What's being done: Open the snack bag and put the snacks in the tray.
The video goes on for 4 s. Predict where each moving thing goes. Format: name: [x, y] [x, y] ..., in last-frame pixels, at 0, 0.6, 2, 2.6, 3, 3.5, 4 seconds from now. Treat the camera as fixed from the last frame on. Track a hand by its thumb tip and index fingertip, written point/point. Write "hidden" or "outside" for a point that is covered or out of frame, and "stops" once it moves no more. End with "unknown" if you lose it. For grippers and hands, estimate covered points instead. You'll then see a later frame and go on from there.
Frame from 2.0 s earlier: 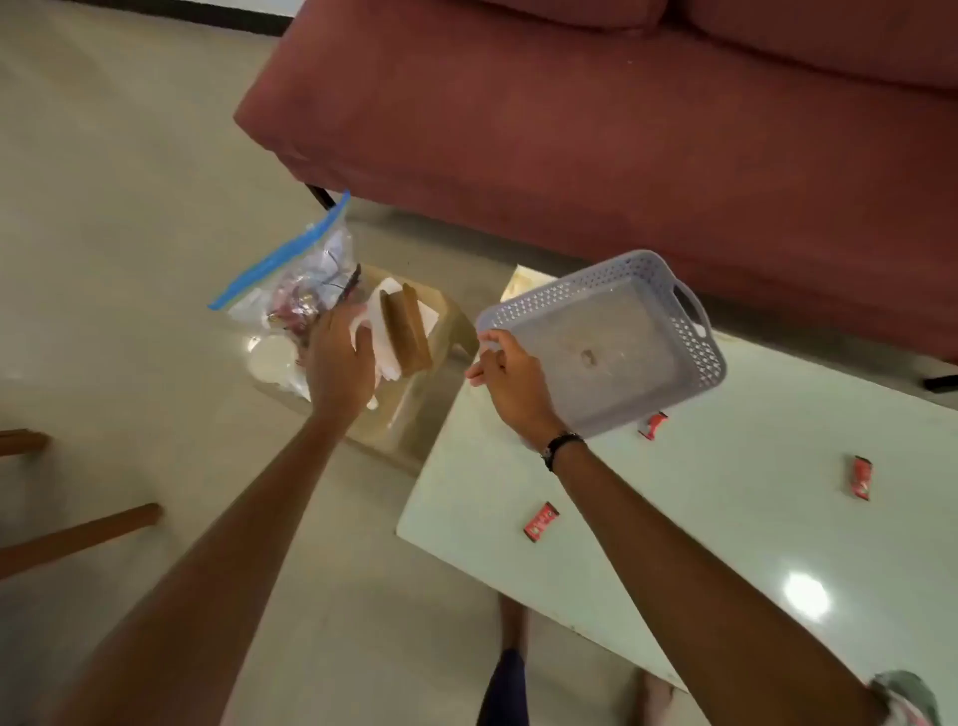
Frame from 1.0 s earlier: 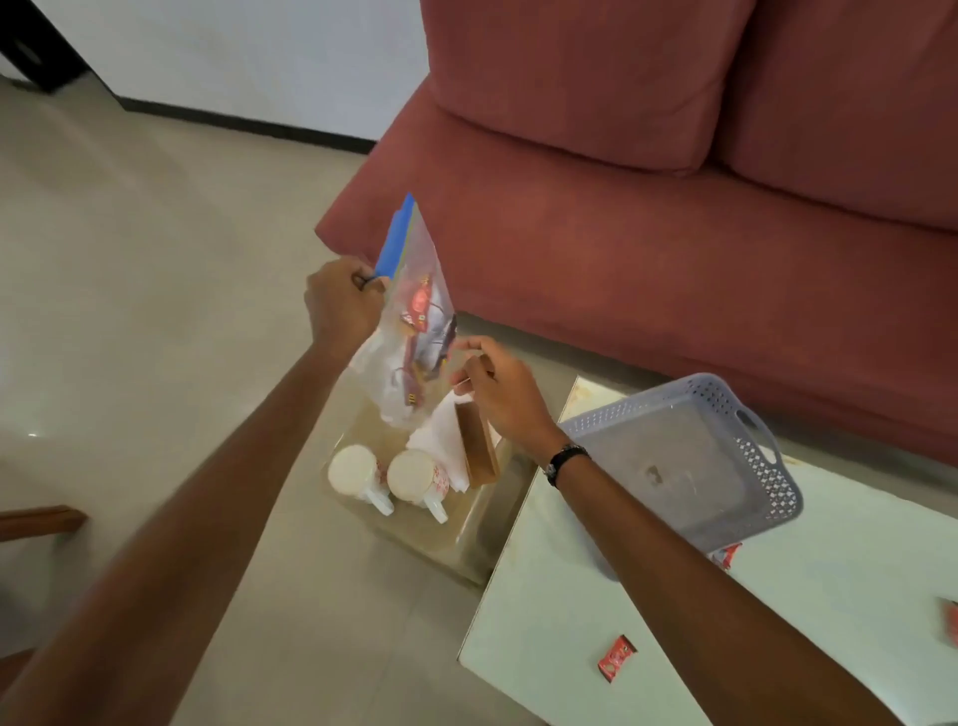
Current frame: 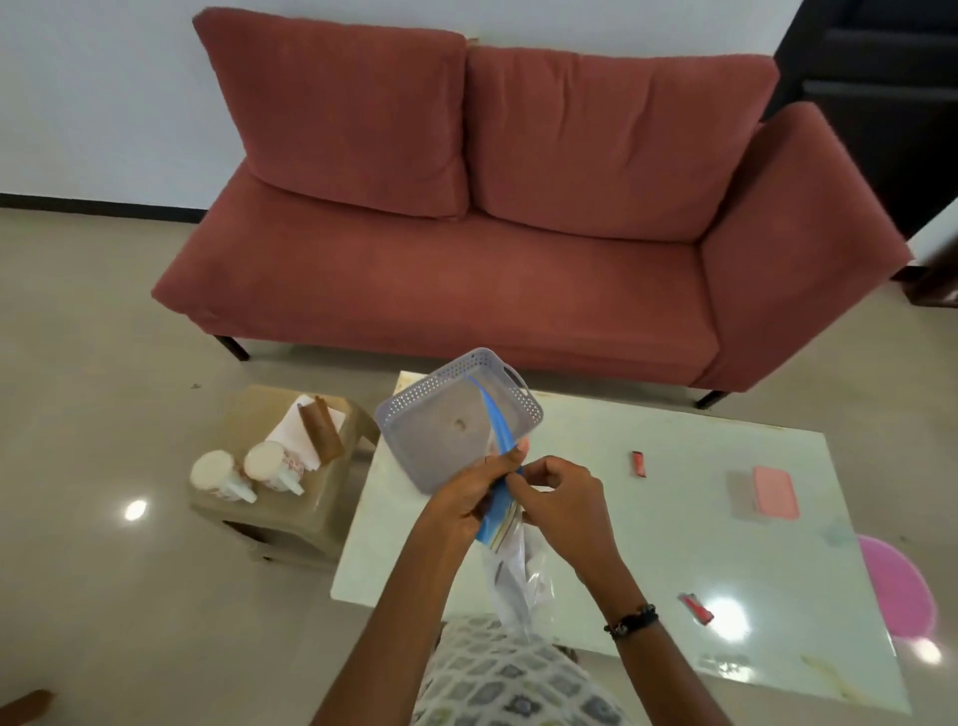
clear zip bag with blue seal: [506, 524] [545, 552] [525, 583] [514, 572] [520, 577] [514, 549] [539, 585]
left hand: [526, 443]/[522, 455] [557, 472]/[550, 484] [559, 506]/[558, 517] [521, 549]/[520, 572] [519, 567]/[516, 598] [530, 580]/[519, 605] [506, 538]/[482, 561]
right hand: [509, 474]/[513, 482] [536, 519]/[548, 510] [531, 504]/[538, 510] [518, 570]/[521, 560] [532, 581]/[540, 595] [532, 530]/[546, 549] [593, 537]/[609, 566]

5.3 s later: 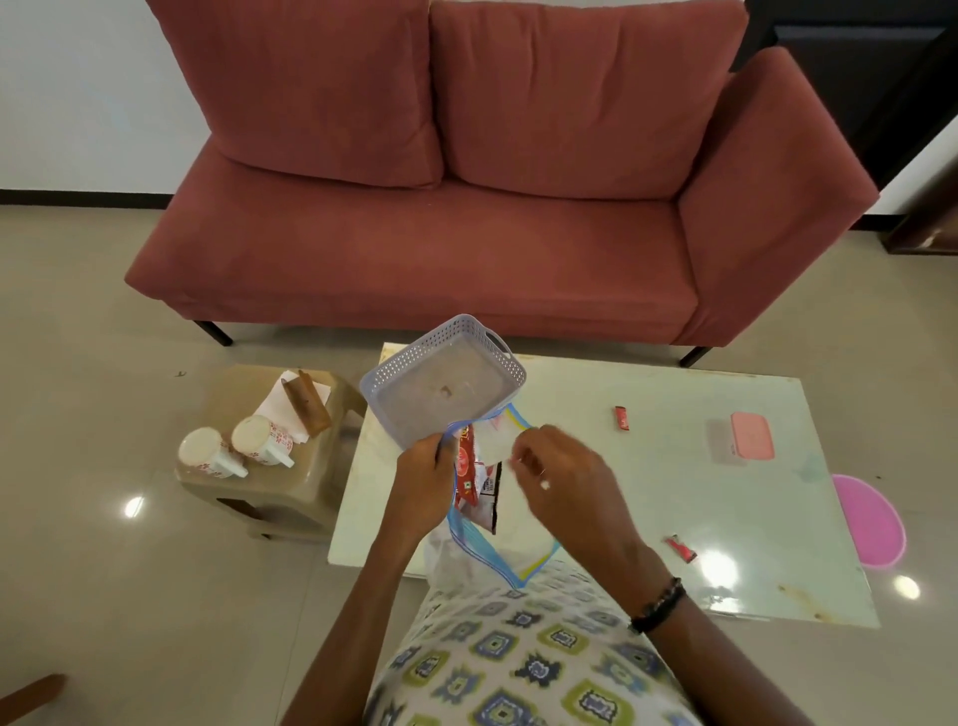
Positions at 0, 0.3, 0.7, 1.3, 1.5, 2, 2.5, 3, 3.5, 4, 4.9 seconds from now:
clear zip bag with blue seal: [491, 516] [508, 519] [501, 509] [446, 382] [434, 332] [405, 349] [417, 352] [426, 363] [421, 363] [426, 363] [435, 372]
red and yellow snack packet: [465, 464] [468, 483] [464, 468] [496, 281] [498, 222] [482, 319] [470, 322] [473, 337] [459, 335] [473, 334] [468, 331]
salted peanuts packet: [486, 497] [492, 512] [490, 499] [439, 378] [422, 330] [388, 346] [409, 348] [416, 362] [412, 360] [414, 360] hidden
red and yellow snack packet: hidden hidden hidden hidden hidden hidden [404, 364] [410, 378] [412, 380] [409, 377] [419, 383]
left hand: [448, 427]/[457, 456] [447, 432]/[460, 449] [441, 422]/[454, 439] [389, 333]/[402, 360] [370, 307]/[389, 328] [358, 326]/[372, 331] [373, 330]/[389, 342] [384, 344]/[397, 348] [379, 348]/[394, 355] [385, 345]/[399, 347] [398, 353]/[407, 359]
right hand: [520, 455]/[524, 456] [499, 482]/[479, 467] [492, 465]/[487, 471] [538, 265]/[547, 268] [542, 217]/[539, 219] [513, 316]/[506, 315] [488, 324]/[480, 319] [489, 333]/[484, 333] [467, 329]/[472, 333] [484, 324]/[477, 323] [437, 394]/[435, 397]

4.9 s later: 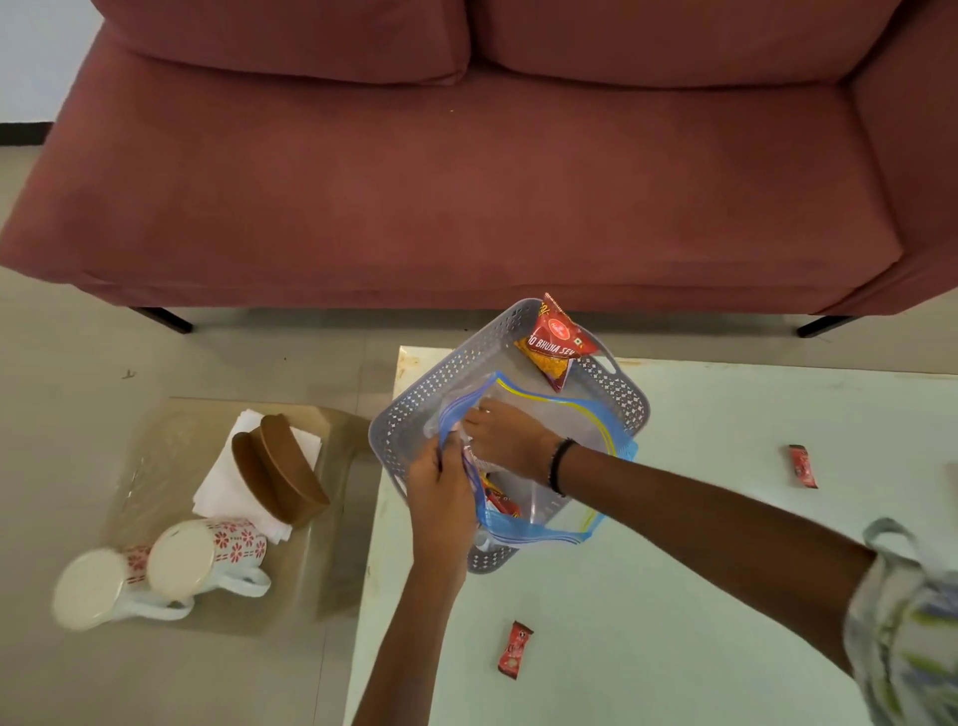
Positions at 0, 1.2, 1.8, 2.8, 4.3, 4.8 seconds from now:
clear zip bag with blue seal: [531, 472] [519, 457] [515, 461] [527, 478] [447, 467] [467, 463]
salted peanuts packet: hidden [679, 284] [598, 392] [622, 388] stops
red and yellow snack packet: [498, 498] [506, 481] [507, 482] [494, 486] [542, 381] [545, 384]
left hand: [446, 425]/[468, 446] [431, 418]/[453, 422] [434, 423]/[463, 438] [464, 463]/[462, 474] [396, 453]/[398, 450] [411, 444]/[414, 461]
right hand: [503, 452]/[499, 454] [723, 265]/[713, 239] [615, 366]/[617, 360] [481, 470]/[477, 460] [560, 368]/[566, 376] [575, 373]/[582, 359]

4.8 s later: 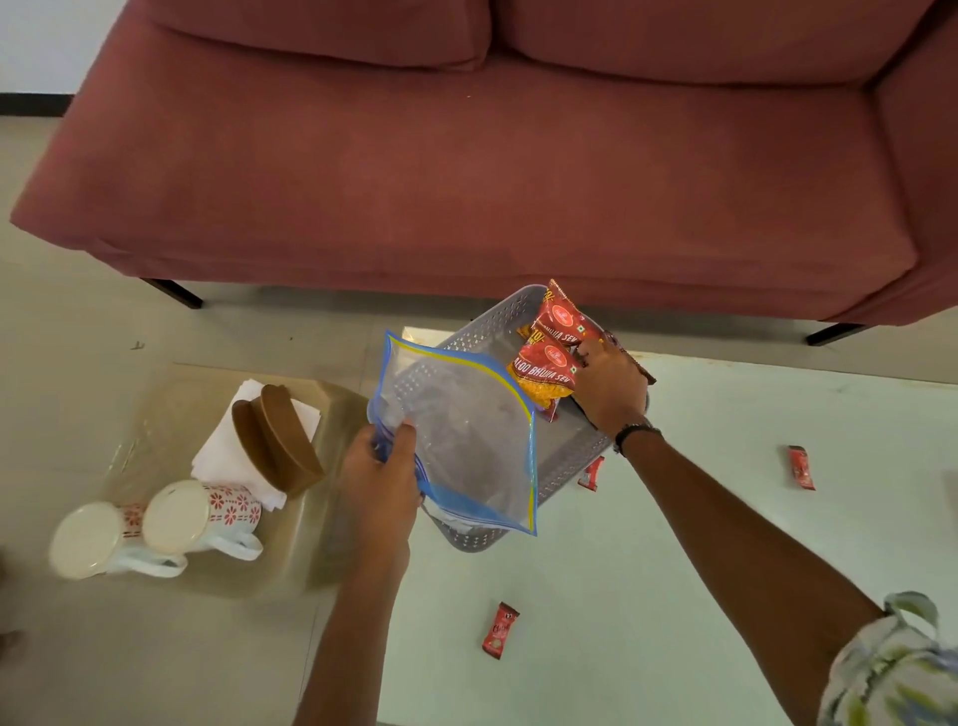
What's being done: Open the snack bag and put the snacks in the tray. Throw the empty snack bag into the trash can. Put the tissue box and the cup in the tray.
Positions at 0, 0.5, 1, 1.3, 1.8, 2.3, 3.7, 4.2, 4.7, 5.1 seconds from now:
clear zip bag with blue seal: [460, 434] [548, 425] outside outside outside outside outside outside stops
left hand: [405, 412]/[407, 428] [489, 405]/[498, 442] outside outside unknown
right hand: [575, 359]/[583, 346] [611, 584]/[652, 485] outside unknown

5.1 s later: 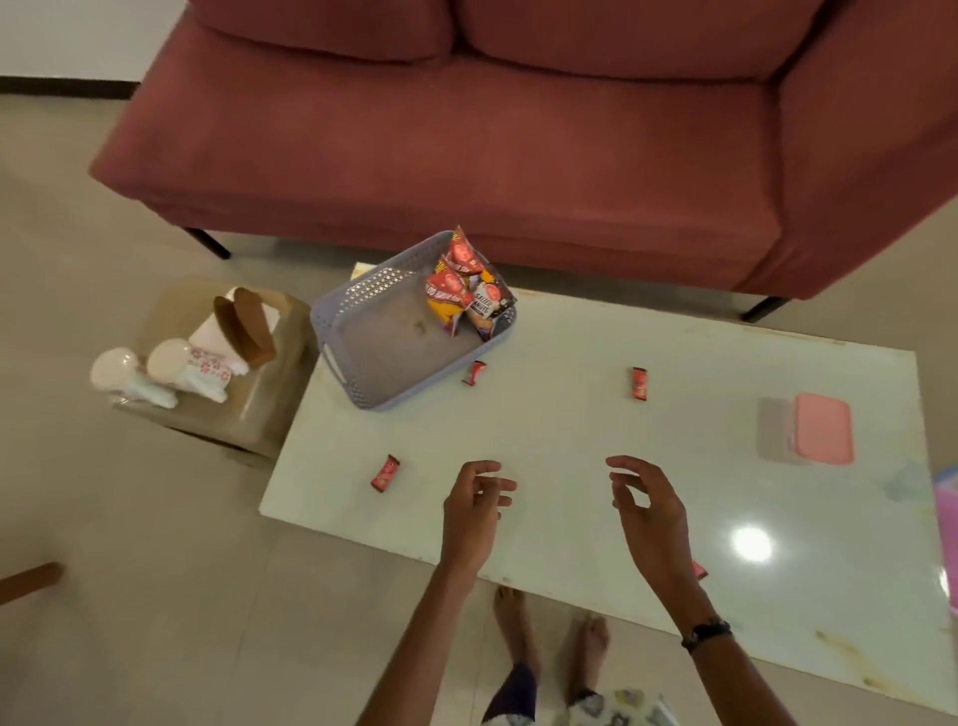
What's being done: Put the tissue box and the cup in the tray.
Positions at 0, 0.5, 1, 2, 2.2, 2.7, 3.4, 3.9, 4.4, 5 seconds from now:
brown wooden tissue holder: [244, 326] [244, 326] [244, 326] [374, 310] [394, 310] [390, 314] stops
stack of white tissues: [220, 335] [220, 335] [220, 335] [220, 335] [220, 335] [220, 335] [220, 335] [222, 322] [218, 322] [252, 304]
left hand: [494, 482]/[505, 472] [392, 463]/[400, 456] [225, 383]/[211, 366] [345, 321]/[351, 305] [376, 322]/[380, 306] [348, 325]/[353, 311] [258, 334]/[241, 323] [266, 337]/[244, 326] [266, 343]/[244, 327] [246, 333]/[215, 331]
right hand: [620, 485]/[608, 465] [481, 435]/[465, 422] [270, 349]/[269, 353] [395, 326]/[392, 334] [415, 322]/[413, 331] [399, 305]/[405, 302] [254, 316]/[270, 302] [246, 322]/[265, 301] [252, 323]/[258, 310] [284, 308]/[292, 299]

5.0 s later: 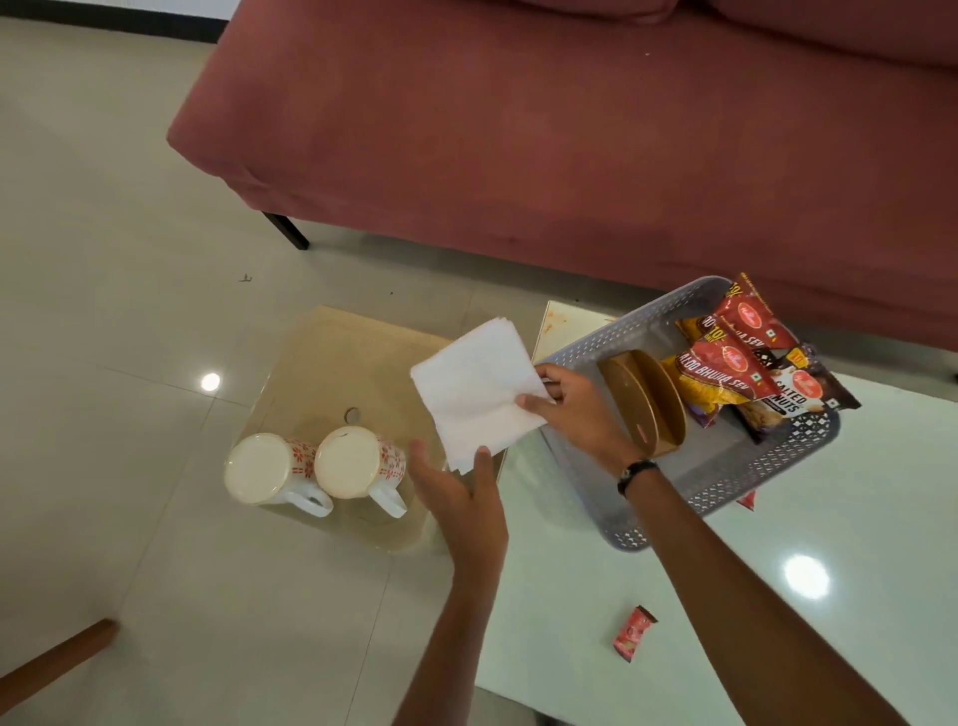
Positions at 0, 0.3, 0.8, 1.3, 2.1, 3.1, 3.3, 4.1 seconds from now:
brown wooden tissue holder: [644, 401] [644, 401] hidden hidden [658, 384] [636, 404] stops
stack of white tissues: [481, 392] [548, 408] [657, 446] [687, 365] [651, 380] [654, 391] stops
left hand: [485, 446]/[425, 431] [512, 390]/[503, 380] [646, 443]/[615, 417] [700, 410]/[663, 377] [658, 407]/[641, 381] [608, 431]/[600, 417] [494, 477]/[488, 463] [314, 495]/[326, 498]
right hand: [518, 396]/[519, 378] [596, 411]/[583, 379] [680, 451]/[673, 409] [732, 398]/[729, 382] [681, 427]/[685, 433] [651, 439]/[654, 441] [543, 485]/[544, 487] [385, 501]/[383, 496]

